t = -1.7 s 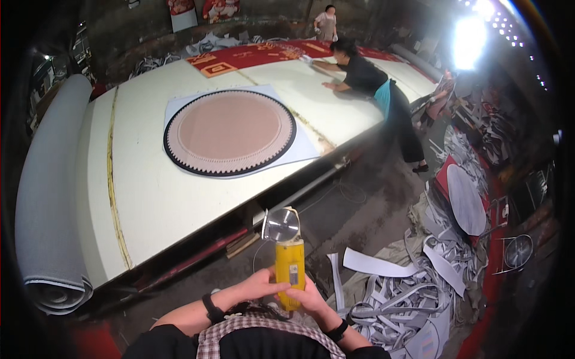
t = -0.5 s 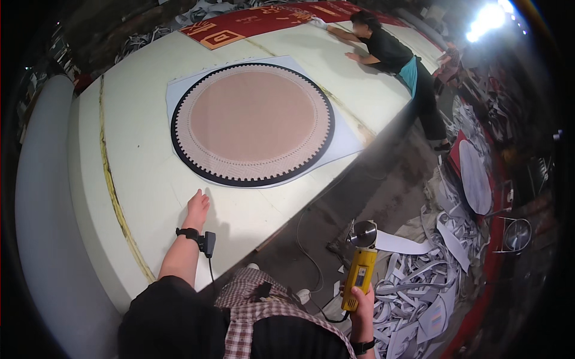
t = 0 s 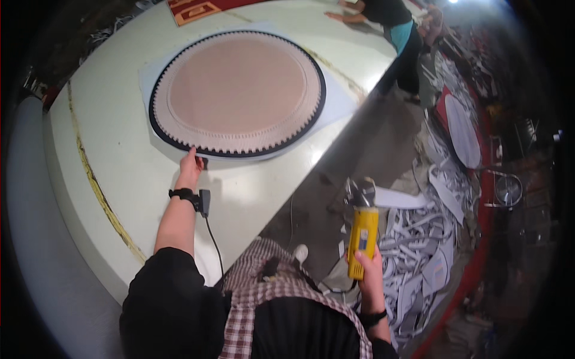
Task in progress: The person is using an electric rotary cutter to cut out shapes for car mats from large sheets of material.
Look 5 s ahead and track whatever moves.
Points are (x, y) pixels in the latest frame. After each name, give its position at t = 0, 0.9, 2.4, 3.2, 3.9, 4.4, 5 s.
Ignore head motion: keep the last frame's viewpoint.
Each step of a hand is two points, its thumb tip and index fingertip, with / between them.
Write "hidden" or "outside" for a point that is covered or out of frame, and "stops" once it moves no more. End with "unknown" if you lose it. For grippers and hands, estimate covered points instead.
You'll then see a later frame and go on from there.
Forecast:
yellow electric rotary cutter: (363, 233) (325, 211) (338, 172) (349, 144) (348, 123) (353, 104) (404, 177)
round beige mat with black border: (237, 92) (233, 133) (240, 134) (240, 136) (254, 127) (236, 133) (236, 133)
small triangular grey offcut: hidden hidden hidden (357, 159) (357, 159) (355, 141) (360, 153)
left hand: (194, 147)/(197, 153) (199, 204)/(204, 210) (188, 202)/(191, 209) (178, 201)/(182, 203) (338, 175)/(340, 157) (337, 174)/(337, 153) (335, 187)/(330, 177)
right hand: (358, 253)/(360, 241) (315, 221)/(324, 222) (331, 180)/(337, 183) (345, 153)/(352, 155) (347, 132)/(351, 133) (353, 111)/(350, 113) (402, 182)/(398, 183)

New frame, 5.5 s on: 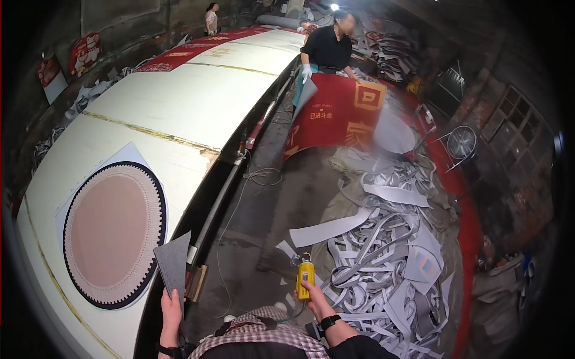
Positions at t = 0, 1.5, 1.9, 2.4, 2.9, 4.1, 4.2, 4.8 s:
yellow electric rotary cutter: (305, 276) (325, 272) (296, 267) (246, 273) (238, 267) (238, 257) (236, 257) (186, 285)
round beige mat with black border: (114, 234) (114, 234) (114, 234) (112, 235) (105, 226) (94, 269) (95, 270) (98, 272)
left hand: (174, 290)/(176, 285) (195, 309)/(196, 304) (141, 315)/(146, 312) (121, 305)/(128, 306) (100, 288)/(103, 284) (73, 337)/(76, 333) (75, 342)/(78, 337) (120, 338)/(121, 337)
right hand: (303, 282)/(300, 282) (325, 278)/(322, 280) (297, 273)/(295, 274) (244, 279)/(245, 281) (235, 274)/(238, 276) (238, 262)/(239, 263) (237, 261)/(237, 262) (188, 299)/(196, 294)

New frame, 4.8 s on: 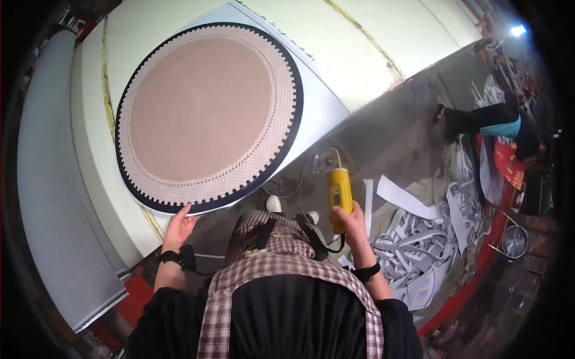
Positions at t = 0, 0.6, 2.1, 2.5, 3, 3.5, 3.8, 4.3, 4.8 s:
yellow electric rotary cutter: (339, 192) (293, 215) (308, 166) (320, 137) (321, 95) (311, 63) (301, 47) (276, 26) (251, 18)
left hand: (189, 206)/(190, 203) (191, 205)/(194, 204) (185, 207)/(190, 208) (184, 208)/(187, 205) (190, 212)/(190, 213) (181, 196)/(162, 194) (226, 133)/(207, 126) (245, 111)/(227, 105) (246, 112)/(227, 107)
right hand: (336, 208)/(340, 206) (286, 230)/(295, 226) (298, 179)/(309, 180) (315, 150)/(324, 151) (319, 105)/(329, 105) (314, 73)/(321, 71) (306, 56)/(311, 54) (285, 33)/(289, 31) (260, 23)/(263, 19)

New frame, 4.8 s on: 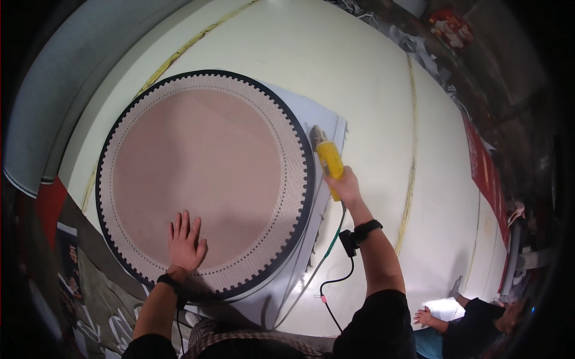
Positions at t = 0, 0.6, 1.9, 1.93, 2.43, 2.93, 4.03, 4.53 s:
yellow electric rotary cutter: (329, 161) (315, 118) (312, 135) (313, 145) (280, 330) outside hidden hidden
long pale grey offcut: (305, 244) (305, 244) (305, 244) (305, 244) (305, 244) (305, 244) (305, 244) (263, 299)
left hand: (203, 242)/(197, 220) (204, 244)/(198, 222) (205, 241)/(199, 219) (205, 241)/(199, 219) (188, 248)/(196, 229) (157, 252)/(166, 241) (142, 230)/(151, 217) (141, 229)/(151, 217)
right hand: (328, 177)/(337, 174) (320, 137)/(332, 129) (309, 145)/(311, 142) (311, 158)/(312, 154) (270, 348)/(279, 334) outside (205, 264)/(204, 261) (216, 292)/(212, 283)

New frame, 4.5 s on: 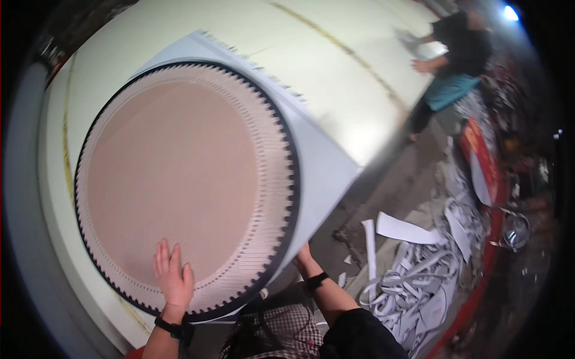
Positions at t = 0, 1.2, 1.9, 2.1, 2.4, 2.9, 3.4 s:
round beige mat with black border: (184, 187) (175, 179) (177, 183) (175, 187) (305, 195) (444, 228) (450, 228)
long pale grey offcut: (323, 175) (480, 309) hidden hidden hidden hidden hidden
left hand: (186, 269)/(177, 247) (134, 296)/(125, 294) (114, 273)/(109, 270) (101, 281)/(112, 271) (146, 278)/(152, 261) (446, 228)/(447, 214) (470, 181)/(469, 177)
right hand: (297, 226)/(285, 227) (452, 352)/(449, 352) (276, 239)/(281, 241) (305, 237)/(303, 228) (457, 252)/(454, 249) (489, 294)/(488, 294) (481, 271)/(481, 272)

